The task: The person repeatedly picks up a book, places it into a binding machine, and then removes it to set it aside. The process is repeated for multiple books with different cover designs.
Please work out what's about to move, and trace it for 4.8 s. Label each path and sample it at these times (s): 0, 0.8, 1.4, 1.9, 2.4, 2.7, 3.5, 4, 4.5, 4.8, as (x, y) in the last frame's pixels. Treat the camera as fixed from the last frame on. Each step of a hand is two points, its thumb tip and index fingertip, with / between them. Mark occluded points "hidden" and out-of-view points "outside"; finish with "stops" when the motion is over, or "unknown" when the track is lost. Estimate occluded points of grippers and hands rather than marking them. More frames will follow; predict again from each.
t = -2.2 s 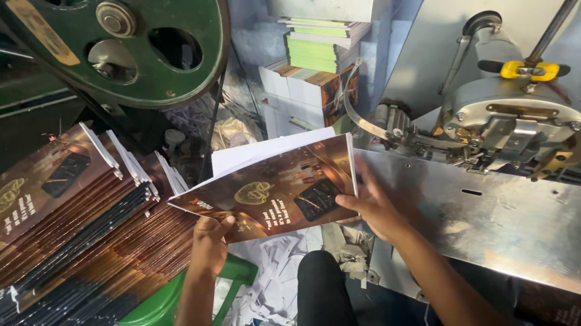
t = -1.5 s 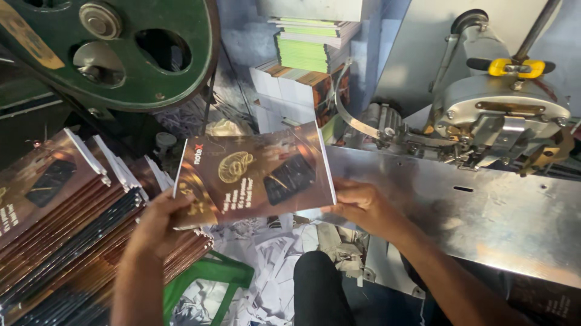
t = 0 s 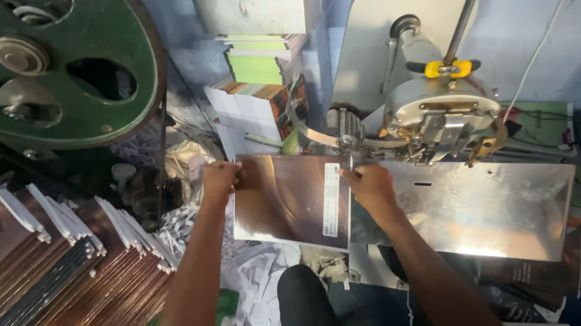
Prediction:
brown noteX notebook: (292, 201) (339, 206) (378, 204) (379, 210) (397, 210) (418, 211) (449, 215) (477, 217) (483, 219) (488, 217)
left hand: (239, 165)/(237, 170) (281, 168)/(275, 173) (319, 165)/(311, 168) (320, 168)/(310, 168) (334, 182)/(338, 170) (350, 184)/(356, 171) (378, 187)/(386, 173) (402, 200)/(407, 175) (405, 201)/(409, 175) (416, 213)/(413, 192)
right hand: (339, 171)/(353, 188) (395, 180)/(403, 192) (439, 182)/(459, 162) (440, 193)/(444, 163) (459, 195)/(464, 171) (481, 196)/(485, 167) (435, 187)/(442, 163) (452, 194)/(460, 163) (462, 200)/(462, 165) (486, 205)/(477, 164)

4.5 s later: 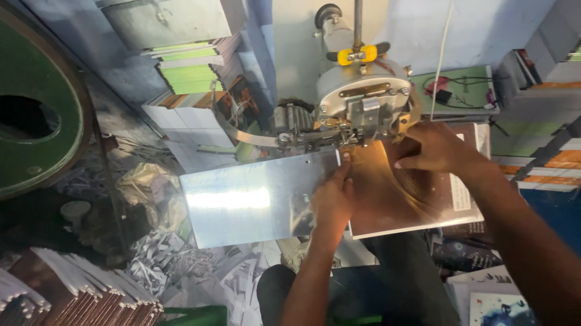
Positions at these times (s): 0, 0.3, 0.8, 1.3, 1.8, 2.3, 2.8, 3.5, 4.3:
brown noteX notebook: (416, 180) (420, 177) (512, 158) outside outside outside outside (515, 302) (515, 302)
left hand: (350, 179)/(348, 154) (361, 188)/(355, 169) (401, 153)/(446, 180) (516, 177)/(525, 171) (546, 220)/(549, 200) (526, 208)/(523, 200) (415, 168)/(410, 156) (371, 178)/(362, 160) (326, 192)/(319, 176)
right hand: (400, 166)/(394, 134) (421, 166)/(407, 129) (507, 149)/(509, 130) outside outside outside outside outside (455, 166)/(473, 142)

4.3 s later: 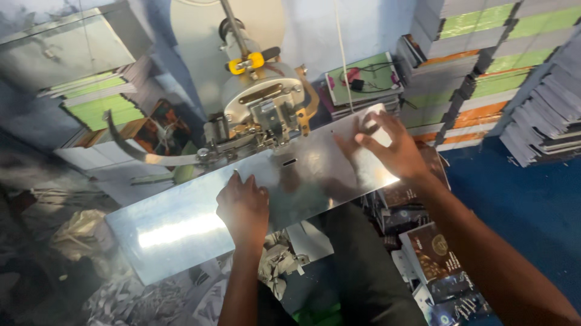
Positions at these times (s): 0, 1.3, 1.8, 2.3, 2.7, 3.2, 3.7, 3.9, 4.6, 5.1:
brown noteX notebook: hidden hidden outside outside outside outside outside outside outside (58, 312)
left hand: (260, 191)/(251, 177) (196, 233)/(173, 219) (94, 288)/(58, 278) outside outside outside outside outside outside (34, 312)/outside
right hand: (359, 139)/(371, 115) (207, 200)/(186, 177) (198, 202)/(179, 177) (196, 205)/(177, 179) (193, 208)/(176, 182) (196, 209)/(180, 182) (56, 290)/(67, 275) outside (107, 286)/(91, 272) (178, 226)/(166, 215)

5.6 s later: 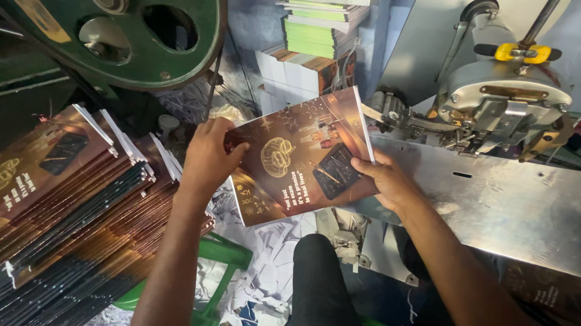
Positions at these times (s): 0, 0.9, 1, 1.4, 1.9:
brown noteX notebook: (300, 158) (312, 159) (309, 164) (311, 166) (310, 159)
left hand: (245, 147)/(232, 128) (252, 152)/(242, 135) (252, 155)/(243, 134) (253, 161)/(245, 147) (253, 199)/(258, 191)
right hand: (355, 161)/(348, 146) (363, 164)/(357, 151) (363, 166)/(357, 153) (363, 169)/(356, 156) (365, 163)/(360, 150)

